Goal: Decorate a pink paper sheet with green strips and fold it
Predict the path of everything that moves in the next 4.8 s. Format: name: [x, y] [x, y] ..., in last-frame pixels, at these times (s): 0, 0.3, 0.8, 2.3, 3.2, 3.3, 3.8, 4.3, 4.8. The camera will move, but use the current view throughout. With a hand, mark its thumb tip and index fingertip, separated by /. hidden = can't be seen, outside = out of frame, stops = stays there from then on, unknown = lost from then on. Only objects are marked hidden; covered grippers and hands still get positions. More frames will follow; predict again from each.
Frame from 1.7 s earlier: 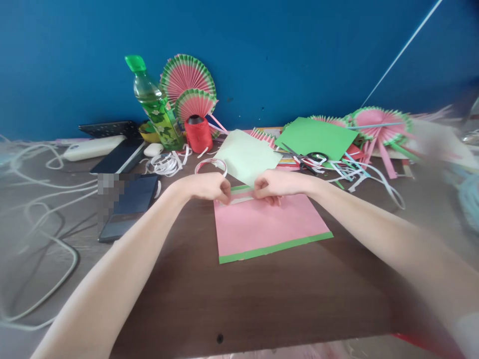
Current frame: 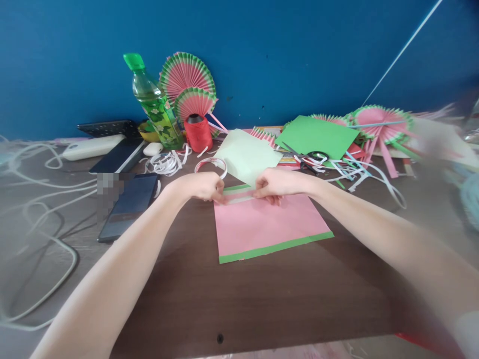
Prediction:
left hand: [230, 206]/[215, 202] [230, 206]/[215, 202] [229, 204]/[215, 202] [232, 168]/[234, 164] [242, 173]/[245, 177] [243, 172]/[244, 177] [244, 168]/[243, 179] [233, 160]/[234, 171] [242, 180]/[245, 176]
right hand: [255, 200]/[265, 200] [257, 200]/[271, 199] [269, 199]/[288, 194] [253, 164]/[241, 149] [253, 158]/[243, 156] [251, 160]/[246, 160] [250, 164]/[254, 170] [252, 162]/[259, 167] [269, 179]/[268, 181]

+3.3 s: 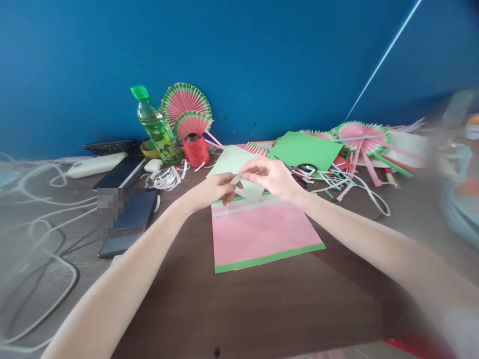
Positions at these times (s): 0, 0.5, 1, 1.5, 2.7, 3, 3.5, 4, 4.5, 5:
left hand: [237, 186]/[239, 191] [239, 183]/[238, 192] [228, 176]/[230, 186] [238, 193]/[241, 190] [240, 208]/[252, 200] stops
right hand: [244, 176]/[240, 176] [243, 180]/[247, 185] [245, 178]/[252, 182] [262, 192]/[261, 194] [262, 205]/[264, 206] [263, 206]/[263, 207] [262, 203]/[262, 203] [264, 201]/[266, 201] [266, 206]/[264, 208] [264, 207]/[264, 208]

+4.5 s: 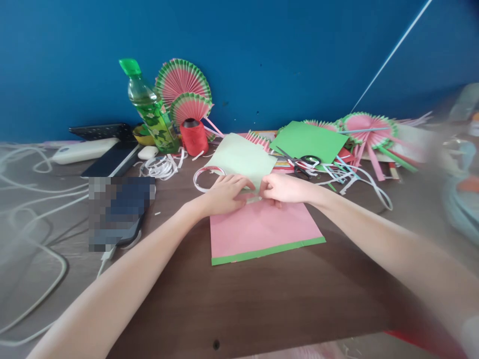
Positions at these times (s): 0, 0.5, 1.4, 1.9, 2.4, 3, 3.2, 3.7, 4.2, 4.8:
pale green paper strip: [252, 199] [252, 201] [252, 200] [255, 200] [254, 202] [258, 197] [247, 205] [246, 202] [240, 202] [238, 197]
left hand: [240, 200]/[252, 192] [241, 200]/[252, 192] [245, 199]/[253, 193] [242, 200]/[253, 192] [246, 196]/[248, 195] [256, 199]/[256, 203] [255, 197]/[254, 201] [258, 193]/[259, 198] [256, 195]/[255, 202] [251, 189]/[253, 195]
right hand: [267, 198]/[265, 200] [265, 199]/[265, 200] [264, 197]/[264, 200] [271, 196]/[268, 190] [271, 198]/[266, 197] [267, 193]/[264, 193] [265, 188]/[260, 187] [262, 182]/[258, 181] [258, 182]/[260, 186] [260, 166]/[258, 170]

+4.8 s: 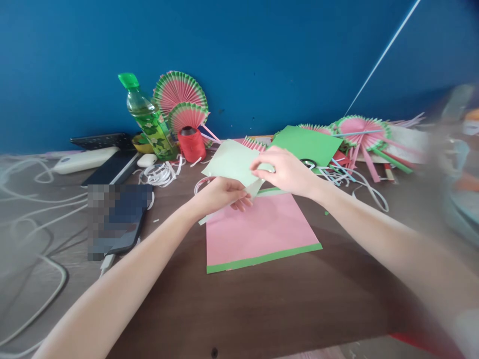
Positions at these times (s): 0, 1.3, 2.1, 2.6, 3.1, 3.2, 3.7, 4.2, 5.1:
left hand: [248, 195]/[250, 201] [245, 188]/[253, 191] [241, 188]/[244, 194] [239, 191]/[245, 196] [240, 191]/[247, 195] [239, 191]/[247, 194] [239, 190]/[248, 192] [240, 185]/[246, 192] [242, 190]/[250, 195]
right hand: [256, 173]/[254, 176] [249, 180]/[249, 188] [251, 185]/[244, 186] [247, 188]/[245, 192] [248, 188]/[245, 192] [248, 188]/[245, 192] [249, 187]/[246, 193] [276, 155]/[272, 159] [254, 186]/[243, 187]

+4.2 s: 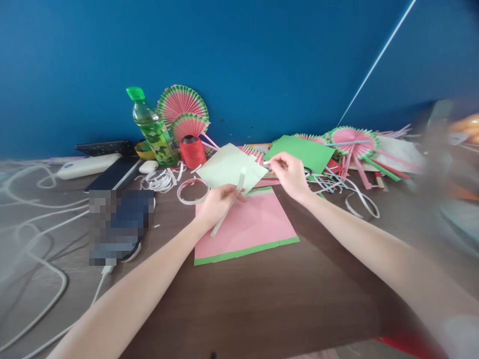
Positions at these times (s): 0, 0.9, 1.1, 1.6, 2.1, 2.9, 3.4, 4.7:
right hand: [274, 164]/[269, 168] [253, 193]/[243, 193] [254, 193]/[244, 194] [250, 190]/[247, 188] [250, 180]/[246, 180] [245, 193]/[244, 200] [246, 194]/[244, 200] [297, 174]/[298, 177]

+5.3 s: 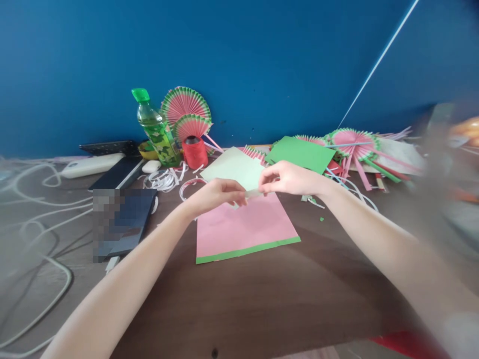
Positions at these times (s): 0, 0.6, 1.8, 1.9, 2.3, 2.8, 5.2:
left hand: [245, 197]/[247, 200] [241, 203]/[242, 207] [251, 193]/[249, 198] [250, 194]/[249, 198] [249, 192]/[249, 199] [253, 193]/[248, 199] [189, 171]/[190, 177]
right hand: [258, 191]/[262, 196] [260, 198]/[253, 201] [255, 197]/[255, 204] [256, 198]/[255, 204] [257, 198]/[252, 202] [258, 198]/[256, 204] [263, 192]/[262, 199]

